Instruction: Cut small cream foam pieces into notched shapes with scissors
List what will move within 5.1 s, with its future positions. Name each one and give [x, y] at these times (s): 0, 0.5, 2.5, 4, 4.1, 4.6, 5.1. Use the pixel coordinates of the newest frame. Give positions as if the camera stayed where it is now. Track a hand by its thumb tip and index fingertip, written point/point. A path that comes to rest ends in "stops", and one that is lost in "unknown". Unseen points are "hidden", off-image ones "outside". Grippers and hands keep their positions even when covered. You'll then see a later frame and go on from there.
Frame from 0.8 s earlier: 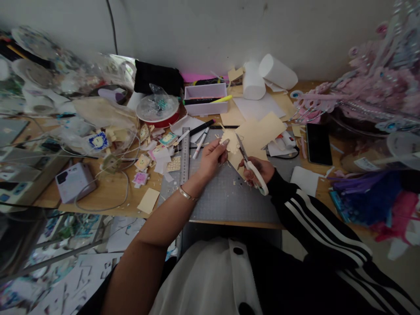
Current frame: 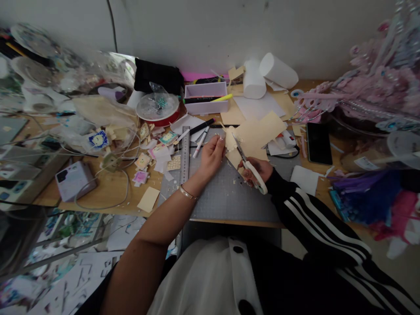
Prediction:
white-handled scissors: [247, 164] [246, 165] [248, 164] [268, 147] stops
small notched cream foam piece: [229, 139] [226, 137] [224, 134] [244, 156] [244, 156] [245, 156] [241, 153]
left hand: [227, 135]/[223, 152] [220, 132]/[217, 148] [218, 131]/[216, 145] [249, 156]/[240, 157] [249, 156]/[240, 157] [249, 156]/[239, 158] [248, 154]/[234, 152]
right hand: [236, 172]/[240, 168] [237, 173]/[237, 170] [238, 168]/[240, 167] [249, 153]/[258, 149] [248, 153]/[258, 148] [249, 151]/[260, 146] [248, 152]/[256, 147]

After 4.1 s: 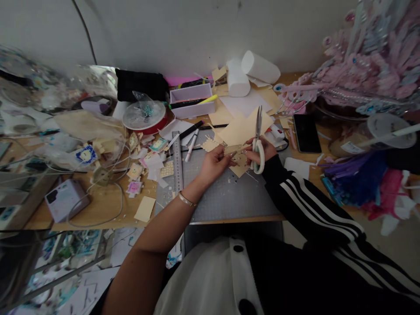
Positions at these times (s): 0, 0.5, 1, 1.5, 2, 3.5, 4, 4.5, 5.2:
white-handled scissors: [257, 143] [260, 140] [258, 141] [257, 141] [258, 142] [243, 156] stops
small notched cream foam piece: [235, 154] [236, 154] [231, 151] [231, 151] [232, 152] [223, 144] [224, 144] [225, 143] [222, 145]
left hand: [240, 154]/[232, 155] [239, 154]/[231, 156] [238, 152]/[225, 151] [238, 152]/[225, 151] [238, 153]/[230, 152] [229, 145]/[227, 153] [231, 145]/[228, 155] [231, 145]/[229, 155] [224, 142]/[220, 155]
right hand: [239, 150]/[248, 145] [239, 148]/[250, 143] [238, 150]/[246, 144] [238, 150]/[246, 145] [240, 151]/[249, 143] [230, 162]/[233, 162] [232, 161]/[235, 162] [231, 160]/[235, 163] [230, 165]/[237, 164]

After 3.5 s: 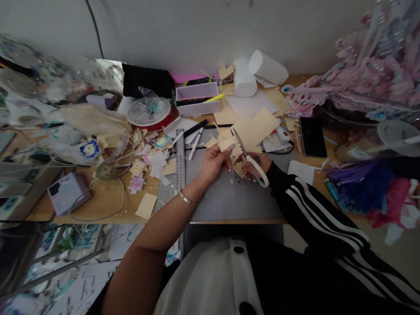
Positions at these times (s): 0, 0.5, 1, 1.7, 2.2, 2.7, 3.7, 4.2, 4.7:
left hand: [234, 146]/[231, 154] [236, 146]/[232, 156] [236, 146]/[233, 155] [230, 142]/[224, 155] [225, 139]/[218, 154] [223, 138]/[217, 153] [238, 150]/[229, 165] [243, 151]/[232, 168] [241, 150]/[233, 166]

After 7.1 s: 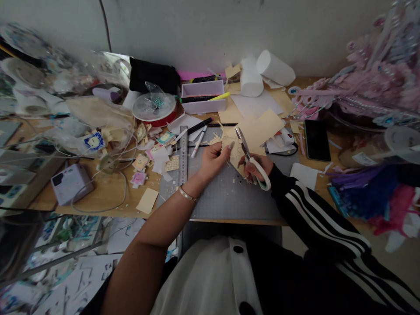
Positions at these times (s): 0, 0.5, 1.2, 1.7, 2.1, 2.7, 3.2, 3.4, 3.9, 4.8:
small notched cream foam piece: [232, 148] [231, 147] [231, 145] [231, 145] [231, 145] [229, 138] stops
left hand: [235, 145]/[224, 159] [235, 143]/[223, 158] [229, 138]/[222, 154] [229, 139]/[220, 155] [230, 139]/[221, 154] [234, 141]/[229, 145] [236, 145]/[228, 143] [237, 144]/[227, 144] [238, 144]/[228, 144] [234, 141]/[225, 147]

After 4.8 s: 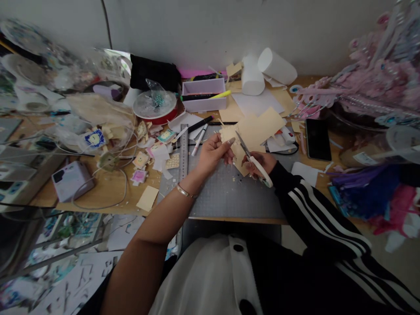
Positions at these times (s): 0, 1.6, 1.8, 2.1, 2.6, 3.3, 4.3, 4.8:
left hand: [234, 140]/[226, 145] [223, 131]/[219, 149] [224, 130]/[219, 149] [224, 131]/[219, 149] [230, 137]/[224, 150] [243, 148]/[234, 159] [229, 136]/[225, 154] [233, 140]/[226, 158]
right hand: [238, 164]/[243, 164] [238, 169]/[243, 170] [238, 170]/[243, 170] [239, 168]/[244, 166] [246, 165]/[244, 166] [241, 162]/[243, 162] stops

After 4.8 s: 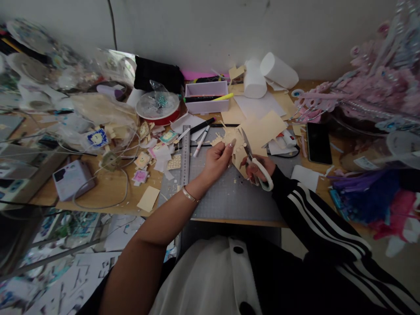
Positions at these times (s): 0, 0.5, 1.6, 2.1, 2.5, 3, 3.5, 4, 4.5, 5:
left hand: [235, 142]/[228, 159] [235, 140]/[227, 158] [223, 133]/[219, 150] [222, 133]/[219, 150] [227, 136]/[222, 153] [235, 143]/[224, 158] [235, 143]/[224, 160] [239, 145]/[227, 163] [244, 148]/[232, 167] [243, 147]/[232, 167]
right hand: [242, 164]/[242, 165] [242, 165]/[245, 166] [237, 172]/[243, 170] [237, 173]/[243, 170] [240, 168]/[243, 167] [243, 168]/[245, 167] [245, 166]/[246, 166] [249, 166]/[245, 168] [245, 166]/[245, 167] [243, 164]/[244, 169]

